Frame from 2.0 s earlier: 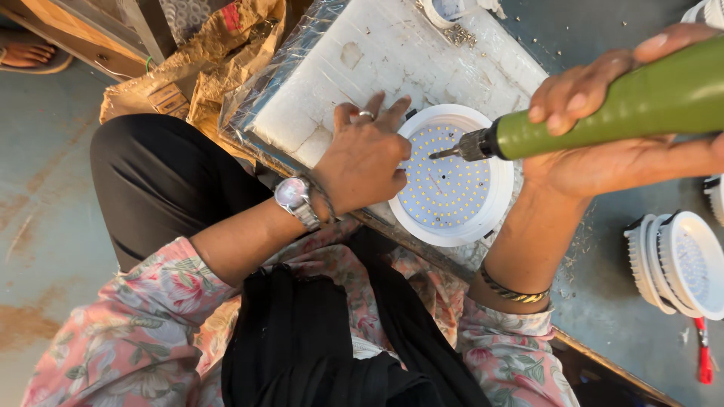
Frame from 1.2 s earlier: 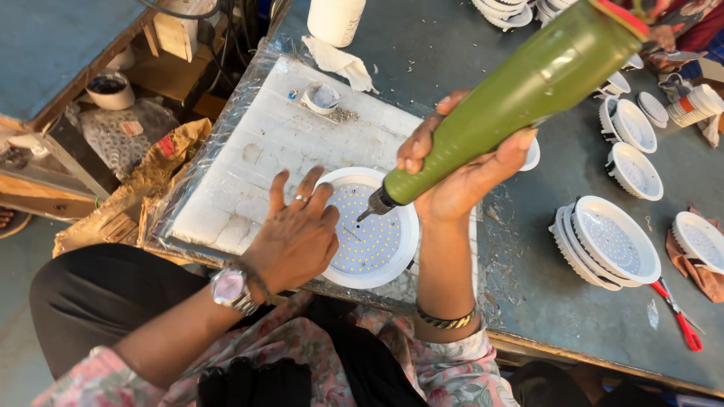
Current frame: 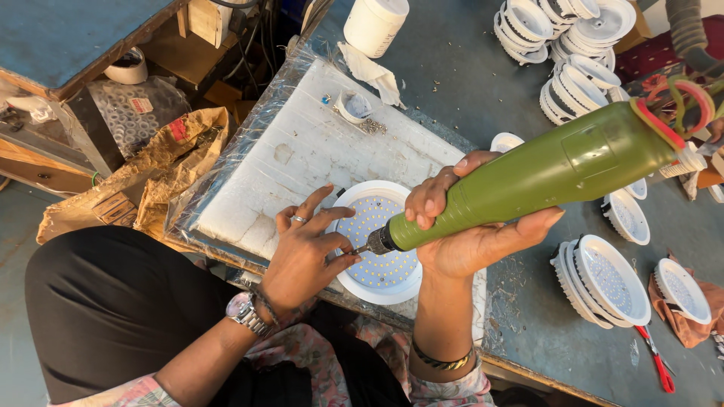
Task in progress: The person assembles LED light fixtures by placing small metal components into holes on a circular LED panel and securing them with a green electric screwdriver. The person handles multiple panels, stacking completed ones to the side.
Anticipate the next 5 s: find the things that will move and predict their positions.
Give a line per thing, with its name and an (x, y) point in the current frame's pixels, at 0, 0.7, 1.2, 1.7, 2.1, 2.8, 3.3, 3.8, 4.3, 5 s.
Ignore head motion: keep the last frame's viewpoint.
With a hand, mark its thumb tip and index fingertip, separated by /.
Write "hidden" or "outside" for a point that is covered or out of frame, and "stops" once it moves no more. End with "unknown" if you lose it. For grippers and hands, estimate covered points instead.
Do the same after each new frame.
green electric screwdriver: (532, 175) (507, 176) (491, 154) (491, 153) (474, 167) (396, 173) (454, 184) (577, 159) (540, 183) (569, 173)
round white LED panel: (379, 242) (371, 256) (375, 264) (376, 259) (379, 249) (376, 249) (374, 249) (362, 255) (343, 255) (338, 260)
left hand: (354, 265)/(344, 259) (352, 262)/(342, 257) (346, 263)/(344, 259) (352, 260)/(344, 247) (352, 275)/(341, 243) (351, 268)/(337, 238) (339, 258)/(338, 234) (328, 215)/(345, 197) (373, 216)/(387, 211) (334, 217)/(343, 220)
right hand: (578, 220)/(463, 178) (547, 216)/(445, 174) (522, 193)/(455, 131) (528, 185)/(442, 146) (521, 189)/(442, 150) (458, 184)/(368, 158) (523, 214)/(420, 165) (622, 191)/(525, 151) (598, 215)/(516, 172) (599, 211)/(511, 162)

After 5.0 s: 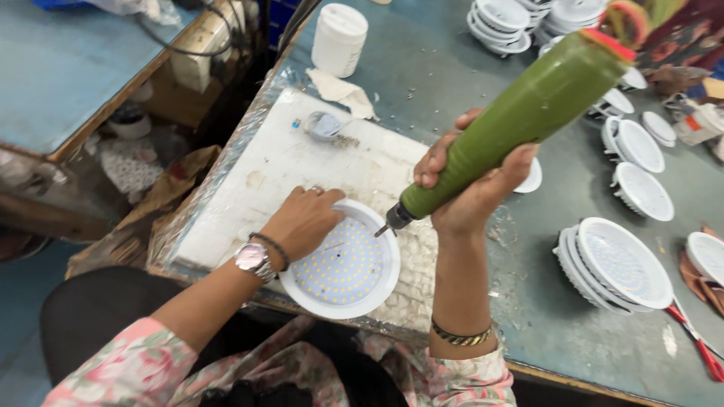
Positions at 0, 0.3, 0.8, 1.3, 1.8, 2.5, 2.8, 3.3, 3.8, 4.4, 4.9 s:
green electric screwdriver: (511, 124) (515, 122) (510, 128) (512, 135) (510, 128) (452, 121) (427, 129) (399, 137) (411, 142) (420, 135) (415, 130)
round white LED panel: (339, 259) (340, 256) (342, 264) (346, 263) (346, 260) (354, 262) stops
left hand: (326, 216)/(336, 219) (329, 214)/(330, 214) (336, 221)/(333, 215) (351, 245)/(339, 239) (355, 245)/(343, 241) (357, 239)/(356, 222) (357, 248)/(357, 217) stops
right hand: (542, 154)/(461, 128) (545, 150)/(462, 123) (538, 153)/(460, 129) (561, 168)/(462, 146) (549, 162)/(456, 141) (489, 137)/(433, 118) (469, 127)/(421, 117) (443, 121)/(394, 134) (460, 136)/(394, 135) (461, 136)/(398, 131) (463, 125)/(395, 128)

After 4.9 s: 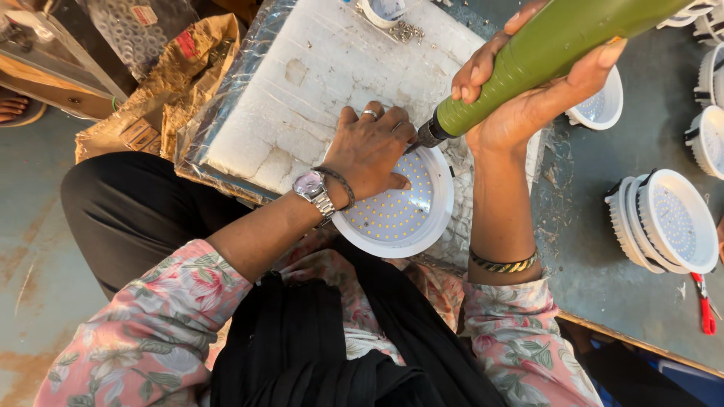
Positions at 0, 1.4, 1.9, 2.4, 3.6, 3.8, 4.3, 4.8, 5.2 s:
green electric screwdriver: (545, 51) (559, 77) (573, 172) (534, 167) (393, 145) (415, 145) (361, 163) (529, 157) (526, 235)
round white LED panel: (393, 198) (396, 197) (398, 187) (394, 177) (371, 207) (373, 210) (373, 213) (370, 223) (393, 184)
left hand: (403, 192)/(406, 145) (408, 189)/(418, 128) (407, 181)/(418, 114) (406, 173)/(425, 110) (337, 208)/(334, 168) (340, 209)/(334, 167) (340, 212)/(334, 164) (348, 283)/(346, 212) (374, 260)/(365, 216)
right hand: (637, 59)/(511, 40) (688, 116)/(567, 71) (698, 223)/(576, 146) (672, 234)/(572, 160) (623, 124)/(488, 69) (648, 124)/(505, 64) (630, 142)/(471, 75) outside/(577, 109) outside/(618, 192)

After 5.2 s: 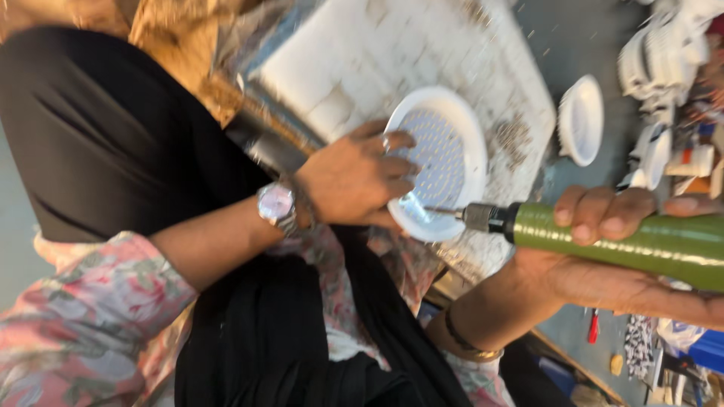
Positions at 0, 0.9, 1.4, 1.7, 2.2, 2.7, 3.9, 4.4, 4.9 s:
green electric screwdriver: (633, 241) (563, 219) (663, 173) outside hidden hidden outside stops
round white LED panel: (434, 164) (430, 162) (431, 159) (429, 163) (527, 221) (603, 276) (661, 320) stops
round white LED panel: (581, 120) (581, 120) (581, 120) (581, 120) (581, 120) (581, 120) (549, 178) (433, 180) (416, 153)
left hand: (399, 234)/(398, 189) (395, 229)/(389, 190) (387, 217)/(406, 181) (376, 206)/(400, 181) (474, 257)/(540, 231) (437, 204)/(473, 150) (455, 138)/(458, 124) unknown
right hand: outside/(656, 223) (681, 305)/(617, 198) outside (715, 150)/(715, 109) (584, 271)/(581, 248) (627, 304)/(627, 307) (523, 227)/(529, 223) (423, 244)/(429, 235) (417, 235)/(423, 222)

